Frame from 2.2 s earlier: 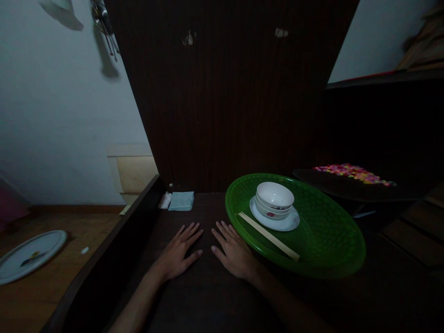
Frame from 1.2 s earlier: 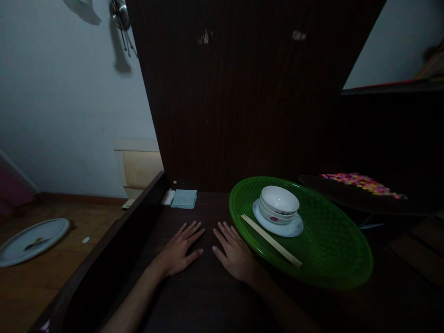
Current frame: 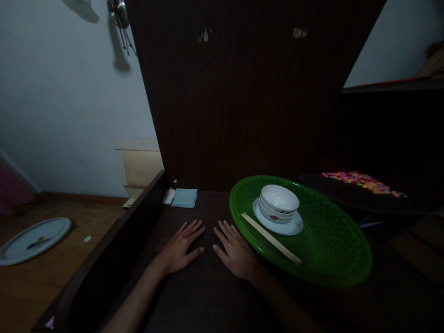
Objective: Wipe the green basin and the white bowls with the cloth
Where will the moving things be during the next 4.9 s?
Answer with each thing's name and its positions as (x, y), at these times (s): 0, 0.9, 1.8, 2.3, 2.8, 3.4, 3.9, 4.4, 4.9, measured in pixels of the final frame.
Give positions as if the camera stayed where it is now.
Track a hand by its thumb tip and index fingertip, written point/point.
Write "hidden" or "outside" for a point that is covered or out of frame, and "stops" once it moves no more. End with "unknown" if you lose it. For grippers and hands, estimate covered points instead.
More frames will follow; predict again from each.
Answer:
green plastic basin: (300, 229) (300, 229) (292, 225) (280, 235) (258, 241) (250, 239) (245, 230) (242, 227) (240, 227)
left hand: (204, 250)/(207, 229) (202, 244)/(206, 225) (259, 241)/(257, 238) (234, 238)/(236, 243) (196, 221)/(201, 220) (199, 230)/(185, 206) (194, 218)/(190, 195) (193, 211)/(195, 192) (187, 204)/(183, 192)
right hand: (214, 246)/(213, 229) (211, 327)/(198, 308) (330, 214)/(327, 208) (320, 225)/(320, 219) (311, 226)/(308, 224) (291, 208)/(289, 198) (279, 209)/(280, 196) (277, 210)/(275, 202) (276, 213)/(272, 208)

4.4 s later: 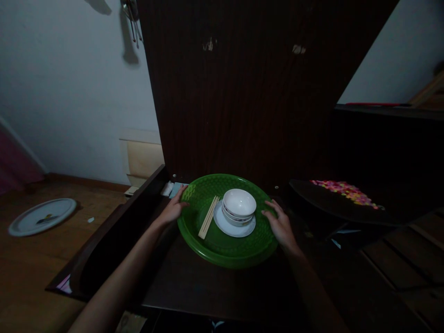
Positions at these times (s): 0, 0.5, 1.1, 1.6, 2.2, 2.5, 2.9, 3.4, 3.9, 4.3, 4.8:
green plastic basin: (228, 221) (226, 221) (225, 221) (225, 221) (225, 221) (223, 220) (220, 221) (216, 222) stops
light blue cloth: (176, 189) (176, 189) (176, 190) (162, 214) (159, 222) (152, 224) stops
left hand: (187, 203)/(190, 187) (182, 197)/(180, 186) (192, 203)/(193, 197) (172, 234)/(176, 226) (159, 232)/(162, 224) (174, 212)/(177, 204) (190, 214)/(192, 210) (187, 214)/(189, 212) (195, 204)/(194, 199) (217, 195)/(216, 187) (222, 201)/(221, 198)
right hand: (263, 210)/(263, 203) (261, 213)/(259, 207) (263, 215)/(261, 209) (262, 214)/(260, 210) (258, 218)/(257, 212) (256, 222)/(255, 214) (251, 224)/(252, 215) (248, 222)/(250, 215) (261, 214)/(261, 205) (250, 203)/(249, 194) (237, 203)/(239, 198)

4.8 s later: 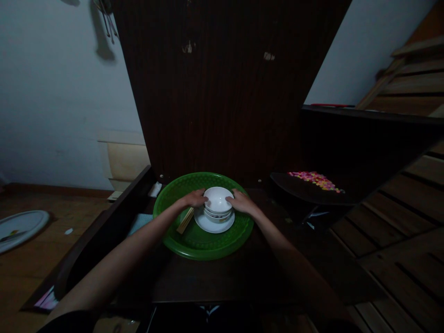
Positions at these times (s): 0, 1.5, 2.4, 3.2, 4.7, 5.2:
stack of white bowls on a plate: (217, 207) (215, 208) (214, 210) (212, 207) (270, 181) (263, 190)
right hand: (224, 198)/(226, 194) (219, 202)/(221, 200) (218, 205)/(220, 204) (217, 202)/(219, 202) (274, 180)/(275, 182) (268, 187)/(270, 188)

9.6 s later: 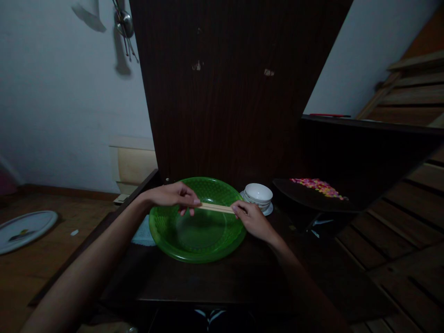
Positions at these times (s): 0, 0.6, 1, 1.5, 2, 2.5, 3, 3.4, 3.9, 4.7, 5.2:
bunch of wooden chopsticks: (213, 207) (209, 193) (205, 200) (207, 202) (234, 194) (263, 212) (250, 227) hidden hidden hidden (249, 224)
light blue cloth: (144, 233) (144, 233) (144, 233) (144, 233) (144, 233) (144, 233) (144, 233) (144, 233) (144, 233) (147, 234) (145, 254)
left hand: (200, 200)/(198, 210) (212, 198)/(209, 194) (214, 202)/(211, 199) (215, 205)/(211, 200) (223, 219)/(222, 220) (226, 261)/(220, 254) (227, 261)/(220, 253) (226, 262)/(221, 253) (227, 261)/(219, 252) (141, 234)/(151, 224) unknown
right hand: (231, 206)/(232, 216) (226, 205)/(221, 213) (220, 218)/(214, 222) (217, 227)/(213, 227) (242, 218)/(239, 219) (269, 228)/(267, 231) (254, 232)/(249, 235) (248, 226)/(244, 225) (248, 224)/(246, 219) (251, 214)/(244, 217) (250, 217)/(245, 219)

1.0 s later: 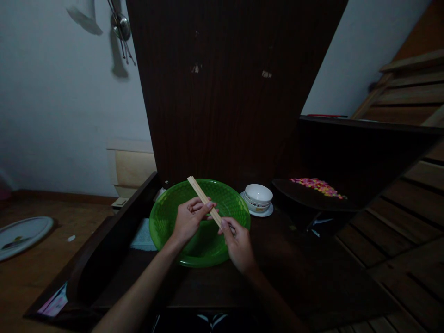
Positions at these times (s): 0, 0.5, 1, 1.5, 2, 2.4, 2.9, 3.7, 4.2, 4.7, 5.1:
bunch of wooden chopsticks: (207, 203) (208, 205) (235, 196) (263, 213) (251, 228) hidden hidden hidden (250, 226) stops
light blue cloth: (142, 236) (142, 236) (142, 236) (142, 236) (142, 236) (142, 236) (142, 236) (147, 239) (145, 259) (141, 291) (188, 266)
left hand: (215, 204)/(212, 201) (216, 207)/(211, 202) (224, 221)/(223, 223) (228, 264)/(222, 257) (229, 264)/(222, 256) (228, 265)/(223, 256) (229, 264)/(221, 255) (140, 239)/(150, 228) unknown
right hand: (221, 221)/(215, 225) (219, 230)/(214, 230) (243, 219)/(240, 221) (271, 229)/(268, 232) (255, 233)/(250, 237) (249, 228)/(245, 227) (248, 226)/(247, 220) (252, 215)/(245, 218) (251, 219)/(245, 221) (253, 216)/(249, 214) (225, 224)/(207, 226)

